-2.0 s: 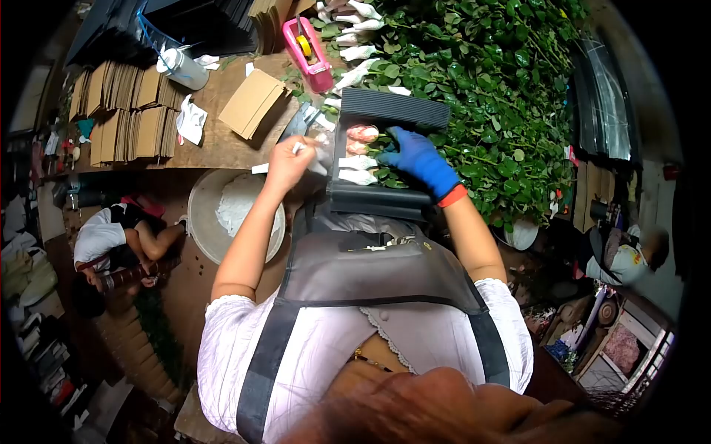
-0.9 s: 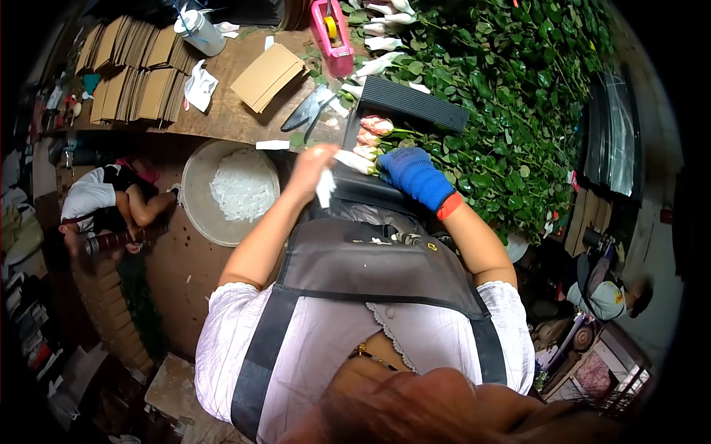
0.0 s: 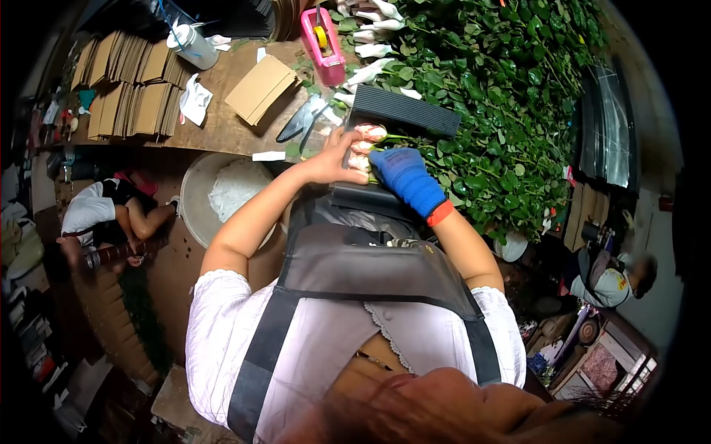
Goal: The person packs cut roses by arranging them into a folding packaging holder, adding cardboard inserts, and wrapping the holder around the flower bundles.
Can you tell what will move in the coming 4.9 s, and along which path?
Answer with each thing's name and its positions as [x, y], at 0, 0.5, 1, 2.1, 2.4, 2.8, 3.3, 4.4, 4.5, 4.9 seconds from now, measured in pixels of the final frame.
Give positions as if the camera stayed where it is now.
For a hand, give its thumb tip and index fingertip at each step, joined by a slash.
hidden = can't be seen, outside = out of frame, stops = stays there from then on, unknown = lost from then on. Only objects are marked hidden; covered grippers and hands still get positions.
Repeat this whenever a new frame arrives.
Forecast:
black corrugated sheet: hidden hidden hidden hidden hidden [384, 209] [380, 161] [351, 185] [349, 188] [387, 184]
brown cardboard insert: [260, 89] [260, 89] [260, 89] [260, 89] [260, 89] [260, 89] [260, 89] [254, 91] [258, 93] [360, 144]
left hand: [364, 177]/[361, 135] [367, 156]/[361, 146] [366, 158]/[358, 141] [370, 144]/[361, 133] [372, 145]/[360, 134] [372, 145]/[360, 131] [331, 121]/[323, 125] [385, 166]/[394, 140] [384, 169]/[392, 140] [385, 170]/[394, 149]
right hand: [377, 168]/[378, 159] [379, 163]/[386, 151] [379, 144]/[389, 137] [381, 143]/[374, 126] [403, 154]/[395, 143] [424, 229]/[424, 232] [395, 173]/[406, 148] [264, 88]/[257, 81] [273, 98]/[267, 94] [362, 140]/[360, 133]

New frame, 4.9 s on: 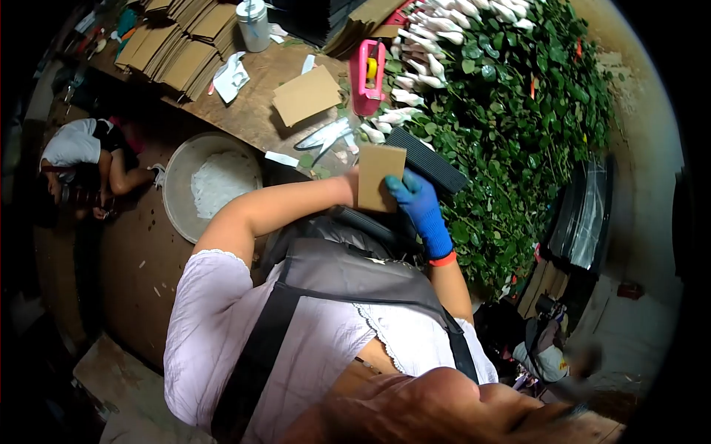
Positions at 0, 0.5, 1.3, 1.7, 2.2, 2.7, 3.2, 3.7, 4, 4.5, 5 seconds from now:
black corrugated sheet: [394, 220] [401, 198] [418, 197] stops
long-stemmed pink rose: hidden hidden [446, 77] [375, 208] stops
long-stemmed pink rose: hidden hidden hidden hidden hidden hidden [442, 62] [392, 202] [372, 197] [382, 199] [382, 199]
left hand: [388, 207]/[401, 191] [372, 179]/[385, 173] [374, 201]/[383, 192] [377, 217]/[396, 177] [375, 218]/[384, 207] [373, 215]/[383, 206] [373, 218]/[383, 206] [375, 217]/[399, 176] [373, 217]/[390, 193] [383, 208]/[392, 196] [383, 200]/[391, 193]
right hand: [388, 175]/[384, 168] [386, 191]/[395, 206] [515, 179]/[523, 164] [463, 268]/[464, 265] [494, 175]/[498, 167] [482, 159]/[485, 152] [527, 182]/[533, 167] [506, 227]/[505, 215] [459, 250]/[458, 243] [458, 193]/[455, 190] [468, 167]/[474, 154]

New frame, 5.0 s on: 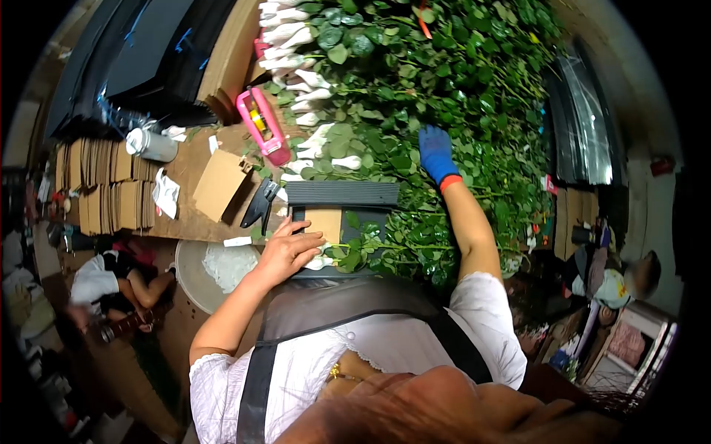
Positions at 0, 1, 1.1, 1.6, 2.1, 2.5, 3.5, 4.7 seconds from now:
long-stemmed pink rose: hidden hidden hidden hidden hidden [318, 132] [331, 131] [312, 245]
left hand: [317, 253]/[323, 241] [317, 254]/[323, 241] [317, 253]/[323, 241] [319, 254]/[323, 242] [316, 253]/[322, 242] [316, 253]/[320, 242] [318, 255]/[319, 243] [317, 253]/[317, 222]
right hand: [422, 144]/[422, 126] [434, 146]/[435, 121] [429, 149]/[427, 126] [430, 179]/[424, 165] [442, 143]/[444, 135] [474, 136]/[474, 121] [432, 148]/[431, 136] [426, 157]/[431, 147]

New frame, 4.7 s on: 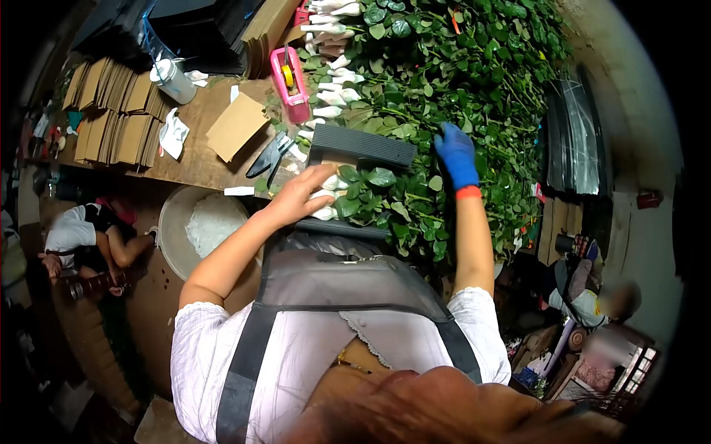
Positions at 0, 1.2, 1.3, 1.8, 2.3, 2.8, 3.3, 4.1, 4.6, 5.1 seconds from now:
long-stemmed pink rose: hidden [368, 79] [368, 85] [351, 48] [322, 186] [332, 180] [340, 169] [340, 169] [340, 169] hidden
long-stemmed pink rose: hidden hidden hidden hidden hidden hidden hidden [366, 99] [350, 145] [335, 161]
white mesh bud sleeve: hidden hidden hidden hidden hidden hidden hidden [360, 98] [336, 145] [328, 160]
left hand: [330, 200]/[336, 169] [335, 186]/[339, 174] [337, 186]/[339, 174] [337, 185]/[337, 176] [329, 186]/[329, 152] [336, 185]/[341, 160] [336, 186]/[341, 163] [335, 185]/[341, 162] [335, 184]/[335, 163] [336, 184]/[328, 169]
right hand: [437, 135]/[442, 128] [431, 137]/[431, 134] [432, 133]/[434, 129] [508, 134]/[510, 116] [451, 213]/[449, 205] [452, 210]/[453, 204] [454, 180]/[451, 170] [475, 115]/[478, 105] [487, 191]/[488, 172] [421, 188]/[422, 165]

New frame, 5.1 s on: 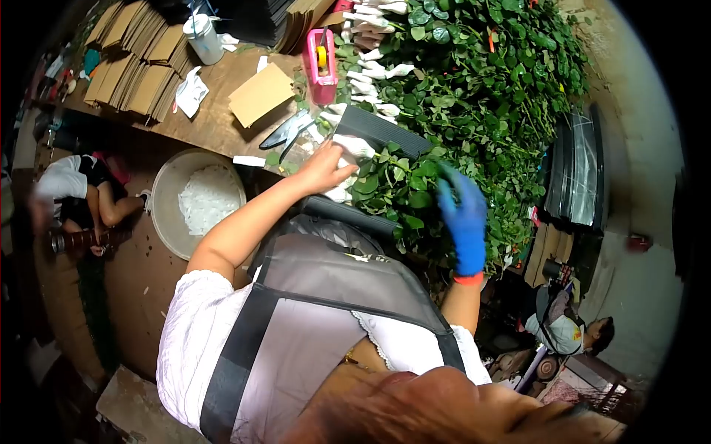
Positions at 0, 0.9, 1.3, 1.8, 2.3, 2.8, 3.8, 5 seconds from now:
white mesh bud sleeve: [350, 143] [309, 137] [310, 146] [312, 156] [314, 166] [319, 174] [274, 189] hidden
left hand: [354, 168]/[348, 153] [312, 125]/[314, 129] [341, 148]/[337, 154] [336, 160]/[324, 162] [331, 148]/[327, 158] [343, 152]/[335, 154] [301, 163]/[291, 160] [344, 177]/[334, 172]
right hand: [441, 184]/[446, 162] [380, 165]/[387, 157] [378, 167]/[388, 161] [369, 182]/[385, 157] [373, 178]/[388, 156] [372, 177]/[387, 154] [369, 194]/[380, 187] [371, 180]/[375, 170]

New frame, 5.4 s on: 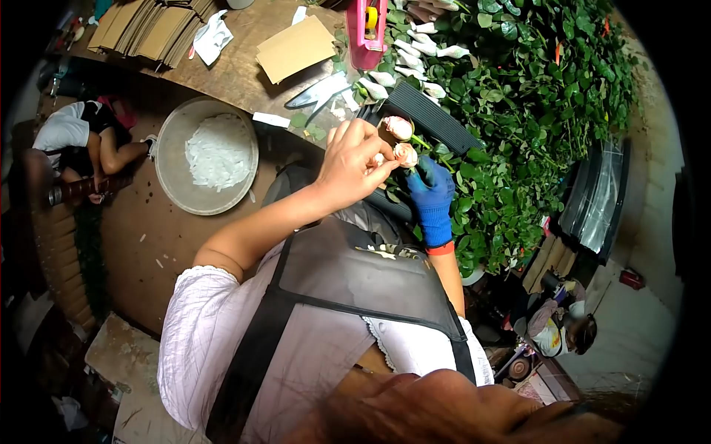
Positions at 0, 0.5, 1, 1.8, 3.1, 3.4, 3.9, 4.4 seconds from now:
long-stemmed pink rose: [404, 154] [404, 156] [399, 157] [394, 156] [382, 145] stops
left hand: [392, 163]/[386, 156] [394, 161]/[393, 151] [394, 166]/[390, 165] [386, 165]/[381, 163] [374, 173]/[371, 147] [368, 183]/[370, 145] [378, 171]/[370, 132] [381, 164]/[379, 135]
right hand: [410, 171]/[417, 160] [408, 172]/[416, 160] [403, 170]/[412, 168] [400, 170]/[412, 170] [378, 183]/[389, 178] [391, 179]/[403, 172] [397, 165]/[409, 161] [397, 159]/[401, 155]

